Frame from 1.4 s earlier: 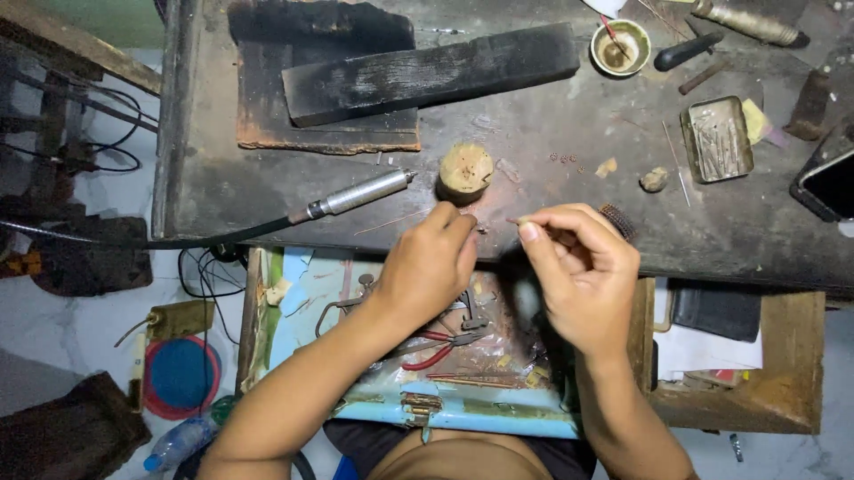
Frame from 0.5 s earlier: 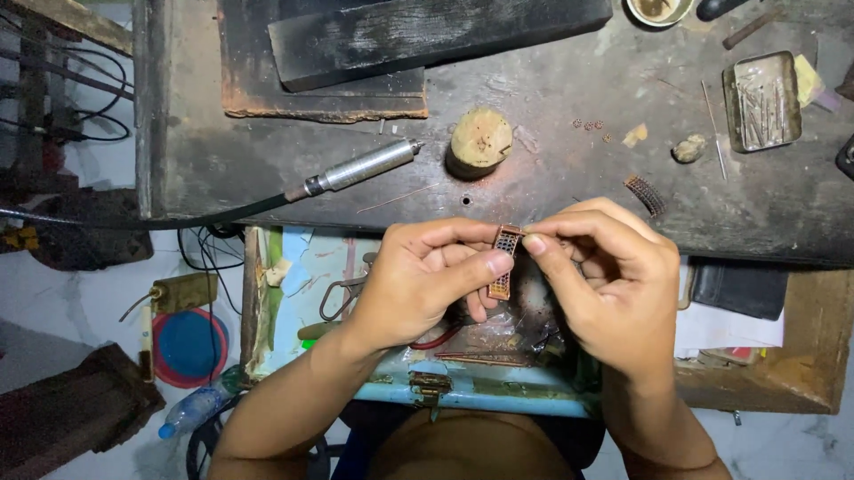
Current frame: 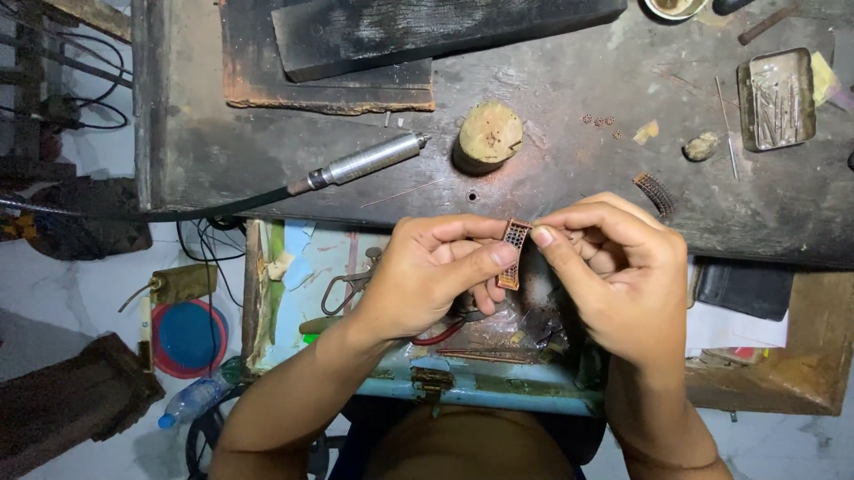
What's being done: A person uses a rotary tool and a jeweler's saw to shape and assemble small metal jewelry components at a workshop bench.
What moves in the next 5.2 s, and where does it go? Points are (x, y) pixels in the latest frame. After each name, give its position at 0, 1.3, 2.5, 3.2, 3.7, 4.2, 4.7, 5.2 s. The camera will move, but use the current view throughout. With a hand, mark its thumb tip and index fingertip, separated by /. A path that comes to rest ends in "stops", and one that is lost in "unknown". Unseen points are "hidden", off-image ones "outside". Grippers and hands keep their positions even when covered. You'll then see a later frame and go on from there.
curved copper lattice jewelry piece: (512, 255) (510, 254) hidden (502, 203) stops
thin copper wire: (526, 224) (523, 225) (553, 145) (499, 143) stops
jeweler's saw: (320, 324) (320, 324) (320, 324) (428, 292) (513, 193) (508, 178) (506, 174) (493, 196)
left hand: (501, 260)/(512, 236) (500, 258)/(513, 239) (528, 217)/(524, 179) (358, 355)/(366, 344) (450, 250)/(451, 204) (461, 246)/(464, 194) (461, 243)/(465, 194) (461, 263)/(460, 207)
right hand: (541, 236)/(544, 234) (540, 237)/(543, 236) (566, 165)/(567, 153) (514, 157)/(516, 146) (510, 154)/(517, 137) (516, 155)/(517, 142) stops

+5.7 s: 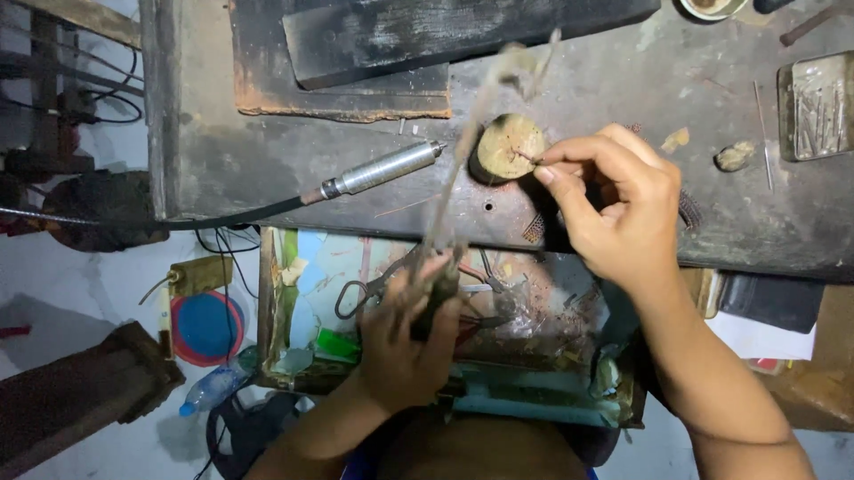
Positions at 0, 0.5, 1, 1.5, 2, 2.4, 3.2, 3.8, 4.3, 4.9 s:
jeweler's saw: (451, 193) (492, 185) (513, 198) (502, 227) (507, 222) (521, 208) (515, 216) (524, 204) (531, 194) (525, 200)
left hand: (456, 307)/(452, 266) (475, 275)/(476, 262) (474, 276)/(473, 233) (465, 300)/(464, 258) (467, 297)/(466, 254) (475, 286)/(475, 243) (469, 287)/(472, 252) (475, 285)/(477, 237) stops

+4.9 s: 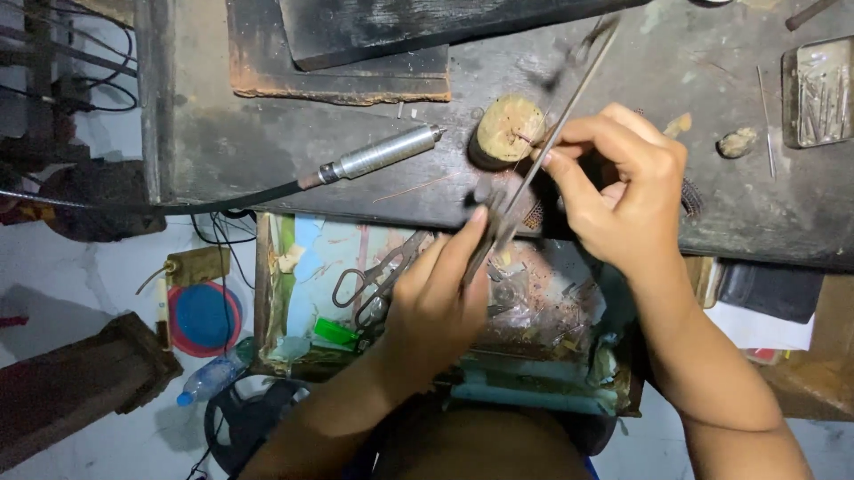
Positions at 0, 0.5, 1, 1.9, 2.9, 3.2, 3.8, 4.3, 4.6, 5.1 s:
thin copper wire: (530, 141) (530, 142) (529, 140) (574, 133) hidden hidden hidden (607, 134) stops
jeweler's saw: (527, 180) (523, 186) (516, 197) (359, 245) (333, 256) (325, 262) (343, 247) stops
flat metal file: hidden hidden hidden (421, 356) (421, 356) (421, 356) (430, 318) (416, 281) (457, 240) (501, 160)
tiny copper pin: hidden hidden hidden hidden (534, 140) (529, 151) (564, 181) (583, 192) (567, 175) (541, 124)
left hand: (475, 265)/(480, 212) (473, 266)/(477, 218) (468, 282)/(468, 226) (373, 347)/(376, 308) (350, 280)/(336, 259) (356, 290)/(356, 272) (407, 328)/(411, 318) (391, 307)/(404, 283) (432, 285)/(442, 236) (481, 211)/(499, 167)
right hand: (550, 157)/(555, 145) (548, 155)/(554, 144) (549, 154)/(554, 142) (591, 139)/(600, 129) (587, 145)/(594, 120) (549, 154)/(543, 146) (572, 193)/(580, 177) (584, 212)/(612, 185) (581, 187)/(587, 170) (553, 131)/(573, 124)

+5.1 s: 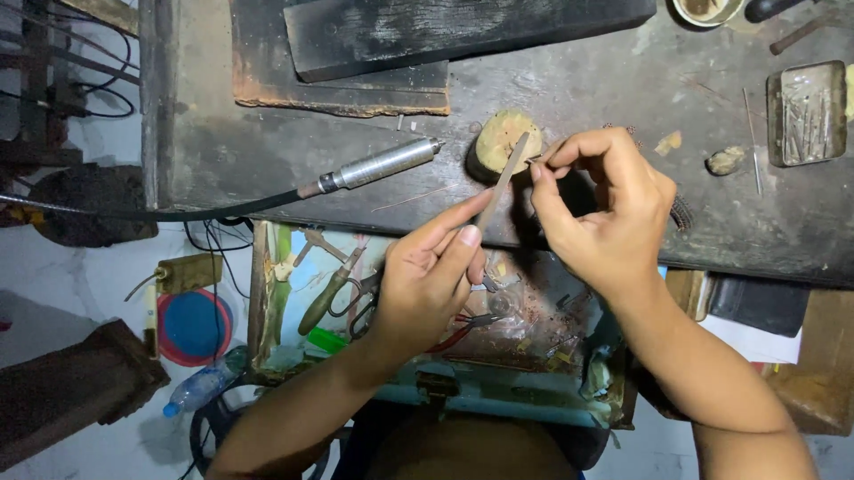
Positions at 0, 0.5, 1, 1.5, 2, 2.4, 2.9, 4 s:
curved copper lattice jewelry piece: (547, 231) (547, 231) (547, 231) (547, 231) (547, 231) (547, 231) (547, 231) (535, 269)
flat metal file: (494, 200) (518, 177) (535, 156) (496, 138) (519, 176) (504, 160) (492, 251) (479, 336)
tiny copper pin: (532, 160) (535, 161) (538, 160) (541, 200) (562, 249) (547, 247) hidden (594, 258)
left hand: (474, 240)/(492, 197) (505, 213)/(519, 175) (517, 195)/(531, 157) (525, 214)/(529, 172) (548, 258)/(556, 239) (531, 254)/(542, 238) (494, 287)/(496, 230) (521, 263)/(538, 241)
right hand: (543, 167)/(563, 162) (546, 169)/(562, 168) (552, 171)/(567, 164) (557, 210)/(597, 205) (572, 257)/(627, 240) (554, 268)/(616, 231) (618, 216)/(643, 197) (602, 258)/(610, 255)

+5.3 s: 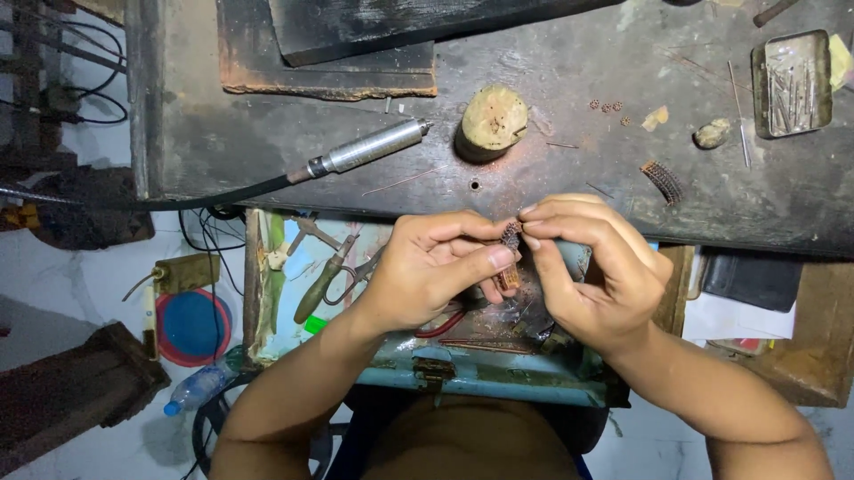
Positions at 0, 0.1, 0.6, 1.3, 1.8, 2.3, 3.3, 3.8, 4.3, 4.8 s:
curved copper lattice jewelry piece: (508, 257) (510, 258) (516, 261) (519, 285) (519, 282) (501, 279) (505, 281) (510, 276) (508, 277) (502, 267)
tiny copper pin: (519, 224) (518, 223) (516, 228) (521, 273) (518, 279) (511, 280) (517, 267) (516, 248) (515, 246) (520, 239)
left hand: (504, 259)/(509, 231) (502, 258)/(507, 232) (504, 259)/(512, 238) (499, 291)/(516, 266) (497, 288)/(519, 262) (491, 285)/(513, 263) (500, 284)/(519, 257) (499, 281)/(512, 252) (499, 280)/(512, 260) (497, 267)/(504, 251)
right hand: (529, 224)/(531, 229) (530, 222)/(532, 228) (529, 225)/(531, 230) (525, 289)/(588, 281) (522, 289)/(570, 270) (554, 290)/(620, 284) (522, 287)/(555, 287) (523, 254)/(547, 245) (527, 250)/(563, 232) (541, 243)/(557, 218)

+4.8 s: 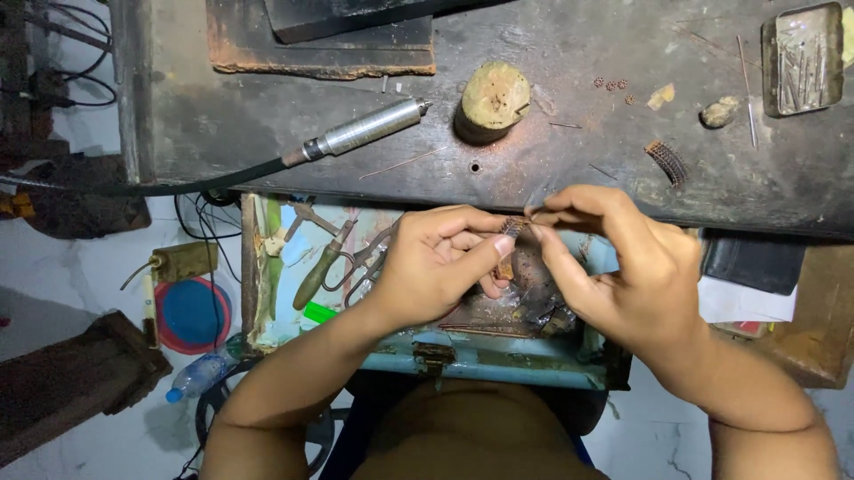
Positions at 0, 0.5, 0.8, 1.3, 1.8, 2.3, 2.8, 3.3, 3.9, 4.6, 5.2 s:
curved copper lattice jewelry piece: (507, 249) (508, 251) (508, 252) (512, 250) (512, 263) (510, 268) (511, 277) (514, 281) (511, 260) (548, 243) hidden
tiny copper pin: (524, 221) (515, 219) (516, 219) (519, 219) (523, 236) (524, 253) (518, 265) (521, 269) (526, 236) hidden hidden
left hand: (500, 251)/(507, 235) (499, 252)/(513, 239) (499, 253)/(510, 238) (502, 254)/(513, 233) (501, 266)/(516, 240) (502, 268)/(518, 243) (498, 276)/(517, 256) (502, 284)/(519, 259) (506, 266)/(517, 243) (556, 226)/(539, 240) (560, 194)/(517, 214)
right hand: (546, 226)/(563, 199) (526, 224)/(555, 215) (529, 230)/(545, 218) (529, 237)/(538, 228) (526, 250)/(568, 237) (532, 262)/(582, 228) (526, 283)/(593, 253) (523, 283)/(567, 256) (538, 244)/(544, 236) (575, 209)/(583, 192) (593, 190)/(601, 168)

